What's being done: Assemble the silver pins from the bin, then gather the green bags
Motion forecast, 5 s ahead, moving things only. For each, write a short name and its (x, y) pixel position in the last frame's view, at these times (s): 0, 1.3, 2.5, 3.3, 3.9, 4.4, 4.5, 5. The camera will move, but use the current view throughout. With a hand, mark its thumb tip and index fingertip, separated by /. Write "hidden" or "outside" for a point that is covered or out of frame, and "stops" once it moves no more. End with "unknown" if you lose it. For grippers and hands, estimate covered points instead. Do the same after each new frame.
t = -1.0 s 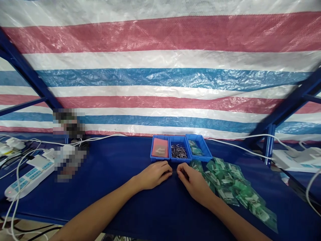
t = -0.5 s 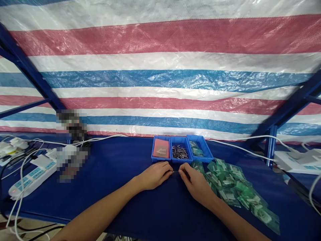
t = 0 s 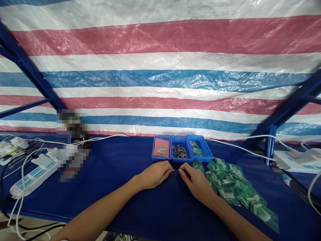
silver pin: (176, 170) (174, 171) (174, 171) (173, 172) (173, 172) (175, 168) (178, 163) (188, 157)
left hand: (172, 171)/(172, 174) (173, 173)/(171, 176) (171, 173)/(168, 178) (170, 173)/(168, 178) (170, 172)/(168, 177) (172, 172)/(170, 176) (172, 172)/(171, 176) (177, 192)/(171, 178)
right hand: (180, 170)/(182, 176) (179, 172)/(177, 176) (179, 172)/(174, 173) (178, 173)/(176, 176) (178, 173)/(174, 175) (181, 169)/(178, 171) (183, 166)/(180, 167) (189, 159)/(187, 161)

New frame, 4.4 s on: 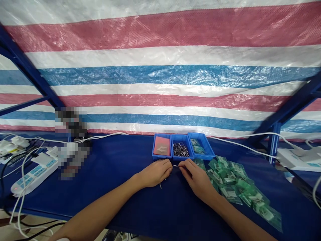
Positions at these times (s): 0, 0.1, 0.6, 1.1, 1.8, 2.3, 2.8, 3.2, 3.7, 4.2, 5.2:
silver pin: (176, 166) (178, 161) (189, 154) (185, 158) (183, 158) (184, 158) (187, 160) (184, 157) (179, 167) (175, 174) (175, 173)
left hand: (172, 169)/(171, 174) (172, 170)/(171, 174) (178, 189)/(171, 176) (178, 190)/(172, 176) (177, 181)/(170, 178) (177, 181)/(171, 177) (177, 179)/(171, 178) (176, 185)/(170, 174) (173, 184)/(165, 172) (174, 180)/(173, 175) (173, 176)/(173, 173)
right hand: (182, 167)/(179, 169) (183, 164)/(181, 165) (189, 156)/(187, 159) (187, 161)/(186, 161) (186, 162)/(182, 164) (186, 162)/(185, 163) (187, 157)/(188, 165) (187, 158)/(184, 158) (181, 167)/(180, 171) (178, 172)/(176, 175) (179, 173)/(179, 176)

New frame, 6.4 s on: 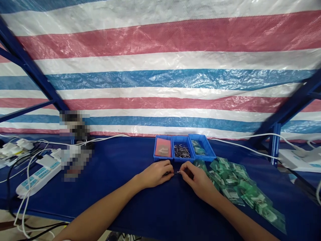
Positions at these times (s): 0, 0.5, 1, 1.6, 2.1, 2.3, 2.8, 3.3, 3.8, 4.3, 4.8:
silver pin: (179, 172) (176, 173) (175, 173) (179, 170) (188, 160) (189, 159) (191, 160) (189, 160) stops
right hand: (181, 171)/(181, 175) (180, 172)/(180, 176) (179, 172)/(178, 176) (182, 168)/(182, 173) (191, 161)/(191, 163) (193, 159)/(194, 162) (192, 158)/(193, 162) (190, 160)/(190, 159) (187, 161)/(189, 161) (190, 159)/(188, 163) (191, 160)/(188, 161)

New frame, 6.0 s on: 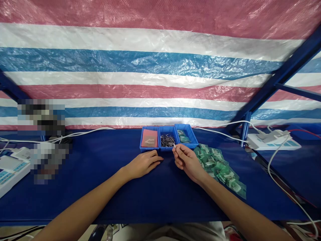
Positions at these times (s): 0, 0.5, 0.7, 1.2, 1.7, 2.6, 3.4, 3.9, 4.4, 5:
silver pin: (174, 145) (170, 149) (167, 150) hidden hidden (166, 153) (169, 150) (168, 152) stops
left hand: (160, 162)/(165, 160) (160, 163)/(164, 161) (161, 163)/(164, 161) (161, 163)/(160, 163) (161, 164)/(160, 164) (163, 173)/(159, 163) (160, 173)/(156, 162) (160, 170)/(154, 163) (161, 176)/(159, 160) (163, 172)/(159, 164)
right hand: (176, 147)/(175, 152) (172, 152)/(171, 153) (170, 153)/(173, 155) (174, 148)/(170, 146) (165, 162)/(164, 165) (169, 152)/(170, 156) (173, 150)/(174, 155) (171, 154)/(175, 157) (172, 152)/(175, 155) (170, 154)/(172, 155)

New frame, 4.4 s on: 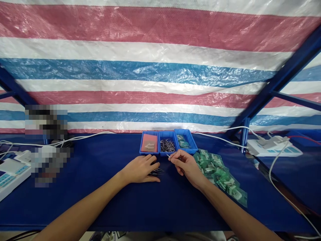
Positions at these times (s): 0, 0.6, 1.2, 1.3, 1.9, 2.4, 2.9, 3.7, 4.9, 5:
silver pin: (169, 157) (167, 158) (171, 155) (171, 155) (170, 158) (170, 156) (173, 150) (172, 153) (163, 164) (164, 162)
left hand: (160, 182)/(159, 166) (162, 178)/(158, 169) (162, 178)/(160, 168) (162, 178)/(159, 168) (161, 173)/(158, 168) (161, 172)/(156, 168) stops
right hand: (171, 158)/(175, 161) (170, 159)/(172, 160) (171, 156)/(170, 159) (171, 156)/(170, 160) (170, 159)/(170, 160) (171, 158)/(171, 159) (176, 152)/(173, 153) (174, 153)/(171, 154) (170, 160)/(167, 159) (170, 160)/(165, 159)

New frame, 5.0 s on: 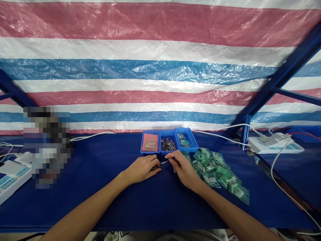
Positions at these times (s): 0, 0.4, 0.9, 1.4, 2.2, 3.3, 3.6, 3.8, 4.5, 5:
silver pin: (165, 162) (169, 166) (166, 162) (169, 155) (169, 156) (169, 155) (170, 154) (171, 154) (172, 153) (173, 152)
right hand: (171, 159)/(166, 158) (171, 158)/(167, 161) (170, 161)/(165, 162) (170, 159)/(168, 161) (170, 158)/(167, 161) (171, 159)/(170, 160) (173, 157)/(169, 158) (173, 156)/(169, 157) (173, 156)/(171, 156) (176, 154)/(172, 155)

